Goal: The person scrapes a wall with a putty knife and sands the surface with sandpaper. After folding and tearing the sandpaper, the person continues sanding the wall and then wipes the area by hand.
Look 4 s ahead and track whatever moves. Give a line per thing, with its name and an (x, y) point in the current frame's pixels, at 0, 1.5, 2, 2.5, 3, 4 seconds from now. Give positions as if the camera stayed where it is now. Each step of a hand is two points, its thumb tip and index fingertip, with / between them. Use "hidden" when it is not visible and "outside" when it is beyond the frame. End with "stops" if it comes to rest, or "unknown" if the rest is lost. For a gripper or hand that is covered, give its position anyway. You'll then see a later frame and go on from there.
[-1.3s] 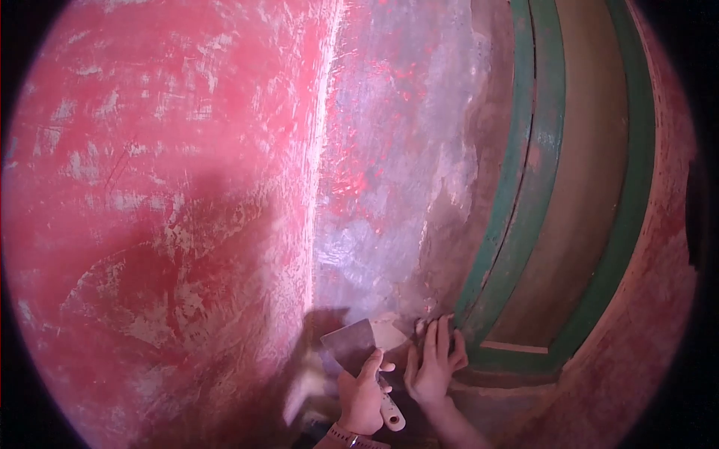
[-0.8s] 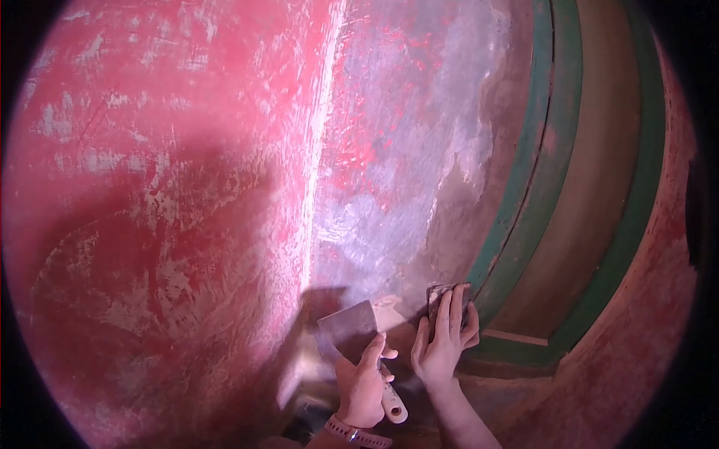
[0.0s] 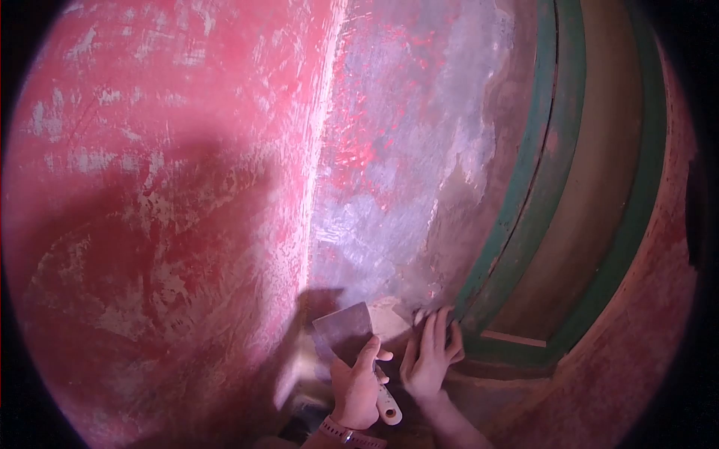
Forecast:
folded sandpaper: (430, 322) (429, 320) (426, 319) (443, 306) (425, 326) (437, 307)
left hand: (375, 338)/(373, 340) (377, 340)/(370, 341) (378, 338)/(370, 338) (378, 340)/(371, 340) (377, 340)/(370, 339) (375, 342)/(358, 338)
right hand: (415, 343)/(434, 316) (416, 343)/(430, 316) (412, 343)/(428, 315) (423, 325)/(447, 295) (400, 349)/(426, 322) (410, 329)/(442, 296)

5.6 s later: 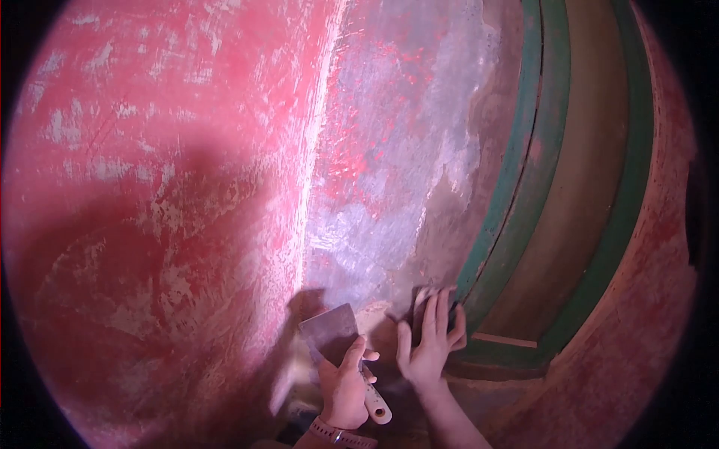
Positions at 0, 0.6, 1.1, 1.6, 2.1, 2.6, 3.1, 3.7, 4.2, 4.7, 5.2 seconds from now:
putty knife: (340, 348) (348, 349) (350, 349) (343, 348) (348, 338) (382, 348) (455, 353) (466, 351) (472, 350) (473, 356) (497, 336)
folded sandpaper: (431, 306) (447, 272) (440, 280) (431, 300) (436, 297) (413, 355) (418, 339) (429, 301) (442, 259) (423, 300) (441, 253)
left hand: (363, 339)/(358, 340) (373, 342)/(368, 344) (372, 342)/(371, 347) (367, 340)/(368, 344) (364, 335)/(373, 336) (398, 355)/(405, 351) (412, 348)/(406, 311) (419, 318)/(442, 293) (448, 281)/(448, 242) (435, 323)/(429, 284) (450, 270)/(445, 231)
right hand: (405, 324)/(434, 294) (419, 293)/(452, 261) (410, 299)/(447, 270) (404, 313)/(439, 286) (425, 326)/(450, 286) (394, 385)/(398, 379) (444, 380)/(444, 379) (463, 376)/(463, 377) (472, 374)/(472, 375) (473, 382)/(474, 382) (496, 363)/(496, 363)

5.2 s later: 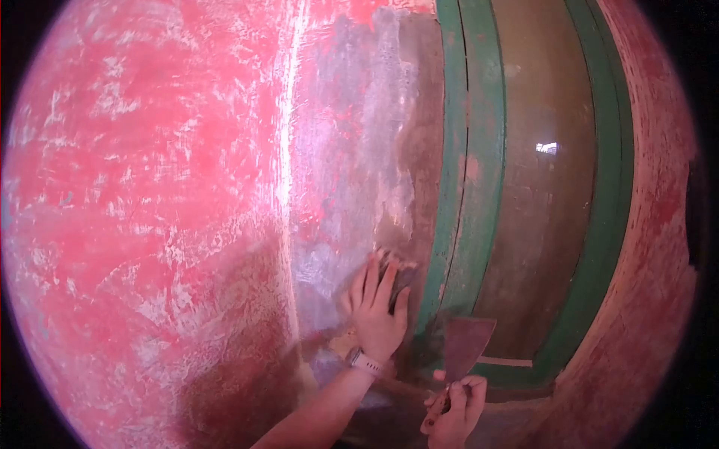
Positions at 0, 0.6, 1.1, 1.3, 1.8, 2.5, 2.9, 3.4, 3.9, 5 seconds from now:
putty knife: (461, 355) (458, 360) (435, 368) (442, 370) (455, 371) (462, 368) (461, 367) (445, 367) (441, 367) (452, 367)
folded sandpaper: (393, 278) (388, 326) (396, 300) (403, 256) (413, 258) (419, 223) (424, 185) (421, 173) (421, 151) (420, 174)
left hand: (407, 293)/(393, 259) (405, 345)/(403, 317) (409, 318)/(413, 287) (418, 284)/(420, 247) (424, 289)/(431, 253) (444, 263)/(441, 215) (440, 223)/(440, 177) (437, 207)/(436, 162) (441, 186)/(442, 140) (437, 208)/(438, 164)
right hand: (460, 382)/(461, 382) (454, 388)/(457, 385) (432, 396)/(436, 394) (439, 399)/(443, 398) (446, 402)/(447, 399) (456, 394)/(456, 394) (456, 397)/(459, 393) (439, 397)/(443, 396) (434, 398)/(438, 397) (446, 396)/(451, 394)

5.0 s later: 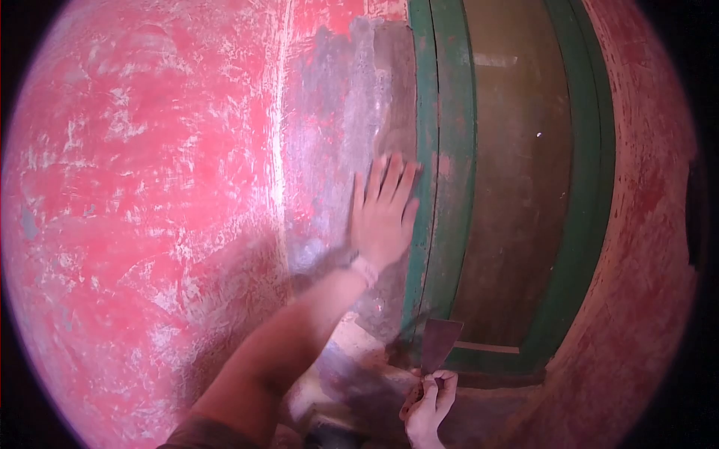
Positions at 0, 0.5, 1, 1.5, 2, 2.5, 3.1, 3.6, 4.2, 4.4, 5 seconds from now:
putty knife: (436, 351) (428, 352) (423, 349) (430, 348) (428, 352) (442, 351) (425, 356) (426, 356) (386, 372) (404, 376) (391, 391)
folded sandpaper: (395, 173) (373, 192) (386, 161) (393, 136) (402, 125) (380, 285) (386, 355) (375, 358) (355, 369) (358, 367) (355, 387)
left hand: (413, 202)/(411, 163) (398, 227)/(385, 189) (405, 199)/(396, 157) (412, 169)/(408, 129) (417, 156)/(413, 115) (388, 311)/(392, 281) (367, 350)/(386, 343) (365, 352)/(369, 337) (357, 365)/(355, 352) (353, 366)/(352, 354) (349, 378)/(358, 369)
right hand: (430, 379)/(435, 377) (424, 378)/(429, 377) (417, 378)/(417, 378) (423, 375)/(426, 375) (424, 377)/(427, 376) (431, 381)/(434, 380) (419, 383)/(425, 379) (416, 372)/(416, 364) (391, 389)/(391, 384) (393, 388)/(395, 388) (384, 403)/(390, 398)

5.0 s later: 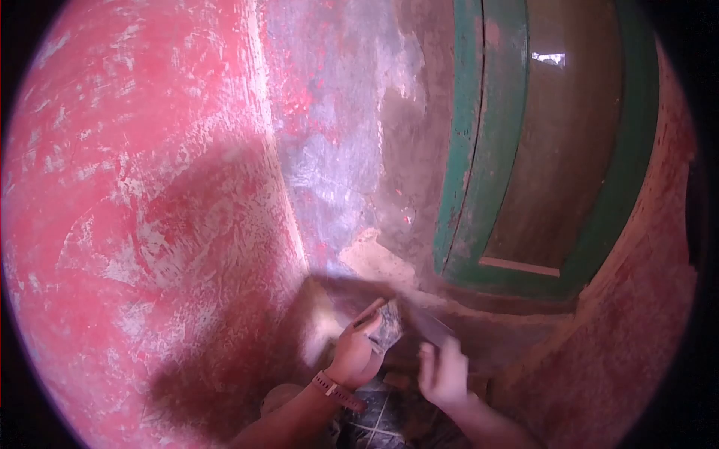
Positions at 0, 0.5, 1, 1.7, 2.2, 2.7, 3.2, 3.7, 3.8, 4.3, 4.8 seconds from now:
putty knife: (433, 330) (427, 313) (390, 344) (389, 336) (411, 322) (444, 318) (457, 321) (445, 316) (426, 328) (421, 326) (401, 336)
folded sandpaper: (384, 327) (379, 330) (374, 332) (377, 323) (382, 323) (397, 330) (408, 336) (394, 337) (393, 337) (393, 331) (384, 316)
left hand: (376, 317)/(384, 302) (365, 316)/(376, 307) (358, 317)/(374, 308) (366, 310)/(380, 301) (360, 308)/(383, 300) (378, 314)/(399, 304) (399, 326)/(408, 314) (392, 326)/(394, 320) (389, 325)/(392, 318) (394, 331)/(397, 307) (381, 324)/(381, 299)
right hand: (426, 347)/(431, 339) (419, 338)/(425, 326) (403, 361)/(405, 339) (385, 357)/(409, 324) (407, 339)/(426, 314) (422, 329)/(440, 303) (425, 333)/(451, 303) (421, 339)/(462, 292) (409, 355)/(437, 303) (419, 345)/(430, 306) (401, 360)/(412, 319)

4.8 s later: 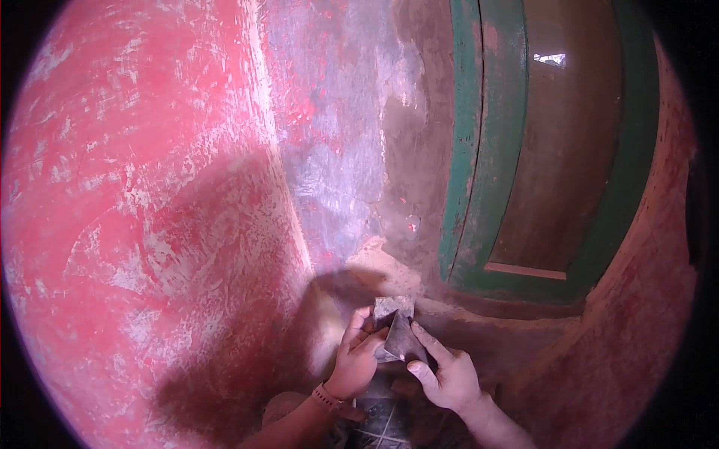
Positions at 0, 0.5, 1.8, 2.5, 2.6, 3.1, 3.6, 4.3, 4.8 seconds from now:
putty knife: (407, 343) (404, 342) (392, 338) (442, 324) (433, 327) (432, 326) (434, 324) (413, 350) (407, 356)
folded sandpaper: (390, 323) (386, 324) (376, 318) (391, 331) (394, 334) (393, 335) (396, 335) (390, 327) (384, 323)
left hand: (386, 331)/(387, 307) (374, 324)/(387, 306) (359, 309)/(380, 300) (377, 317)/(393, 306) (387, 322)/(397, 309) (389, 324)/(397, 308) (392, 326)/(398, 310) (387, 323)/(390, 304) (376, 316)/(382, 303)
right hand: (406, 367)/(417, 326) (401, 367)/(420, 323) (405, 354)/(420, 322) (433, 343)/(430, 332) (432, 341)/(431, 339) (429, 346)/(445, 330) (429, 347)/(446, 335) (410, 366)/(416, 337) (388, 380)/(415, 341)

